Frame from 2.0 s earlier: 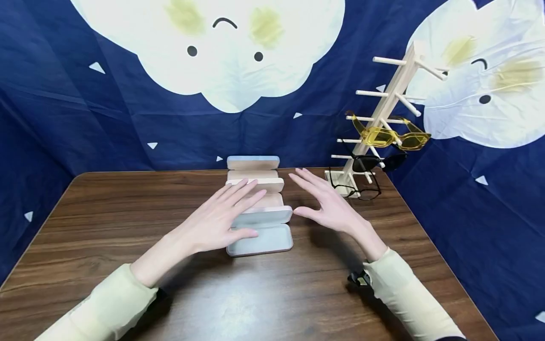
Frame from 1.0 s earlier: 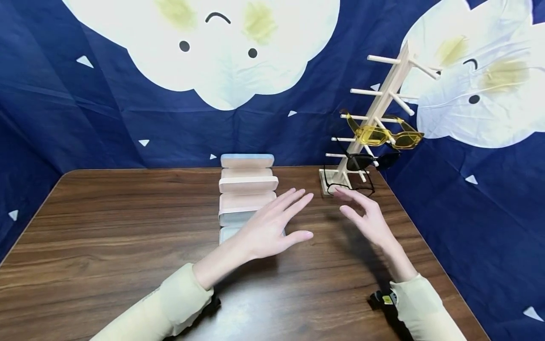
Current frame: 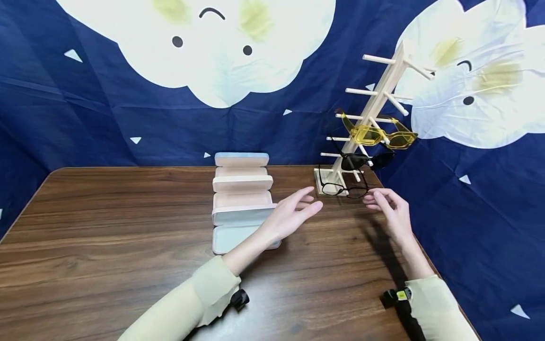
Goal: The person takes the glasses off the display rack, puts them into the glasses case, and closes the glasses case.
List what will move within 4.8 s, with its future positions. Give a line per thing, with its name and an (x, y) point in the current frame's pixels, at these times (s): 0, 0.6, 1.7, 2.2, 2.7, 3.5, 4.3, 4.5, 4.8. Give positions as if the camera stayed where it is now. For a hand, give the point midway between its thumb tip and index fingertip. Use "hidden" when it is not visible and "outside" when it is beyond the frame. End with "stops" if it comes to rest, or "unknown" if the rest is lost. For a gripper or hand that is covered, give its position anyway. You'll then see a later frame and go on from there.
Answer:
black-framed clear eyeglasses: (344, 189) (344, 189) (345, 189) (346, 189) (348, 190) (341, 201) (318, 203) (309, 199) (292, 197)
left hand: (311, 194) (314, 185) (318, 182) (321, 183) (324, 183) (311, 193) (285, 196) (270, 192) (248, 189)
right hand: (368, 193) (378, 186) (361, 185) (357, 185) (358, 185) (357, 199) (335, 198) (325, 194) (308, 190)

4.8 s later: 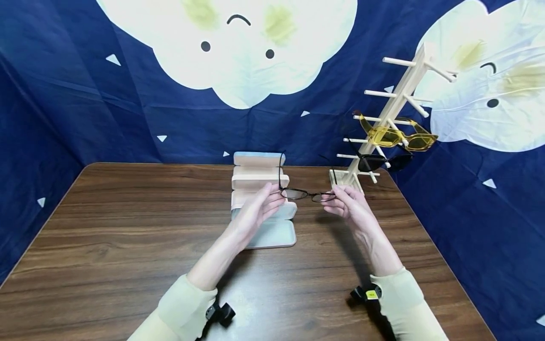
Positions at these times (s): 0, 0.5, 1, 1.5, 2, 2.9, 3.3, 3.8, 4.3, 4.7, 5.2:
black-framed clear eyeglasses: (309, 195) (287, 194) (272, 199) (270, 206) stops
left hand: (267, 186) (245, 183) (234, 186) (230, 192) (227, 196) (228, 192) (230, 195) (231, 196) (233, 197) stops
right hand: (325, 189) (306, 187) (292, 191) (291, 196) (290, 200) (290, 197) (291, 196) stops

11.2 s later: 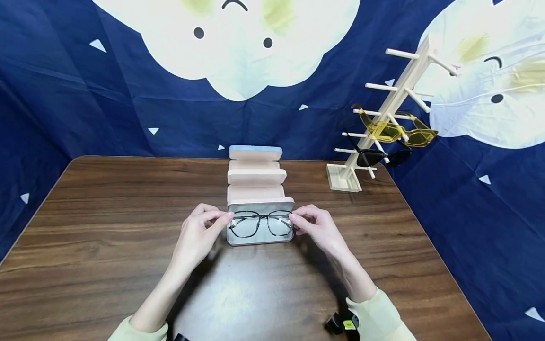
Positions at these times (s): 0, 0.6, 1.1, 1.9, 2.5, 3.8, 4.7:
left hand: (225, 217) (225, 221) (224, 222) (225, 223) (226, 224) (221, 205) (228, 207)
right hand: (283, 219) (281, 222) (278, 222) (277, 223) (278, 222) (284, 205) (278, 206)

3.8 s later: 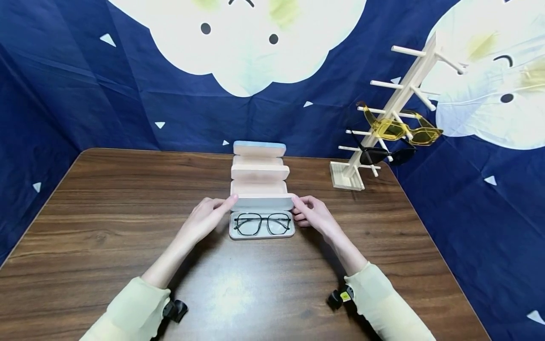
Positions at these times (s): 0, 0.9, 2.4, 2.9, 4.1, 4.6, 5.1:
left hand: (224, 199) (231, 202) (235, 213) (234, 215) (228, 215) (228, 217) (228, 221)
right hand: (286, 201) (280, 202) (279, 210) (278, 211) (279, 219) (278, 220) (278, 224)

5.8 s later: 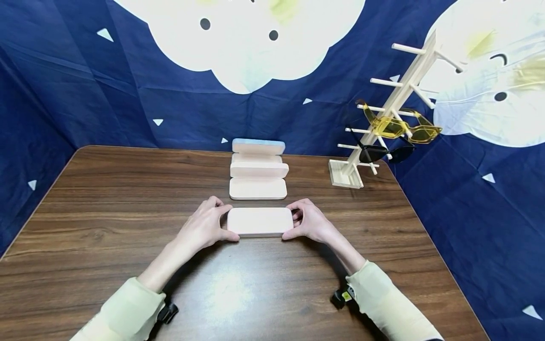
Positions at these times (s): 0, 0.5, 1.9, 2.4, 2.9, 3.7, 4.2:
pink glasses case with grey lining: (260, 222) (259, 223) (278, 218) stops
left hand: (228, 223) (227, 222) (266, 204) (291, 200) (315, 191) (346, 161) (356, 152)
right hand: (277, 225) (277, 224) (333, 199) (368, 195) (393, 179) (411, 152) (408, 147)

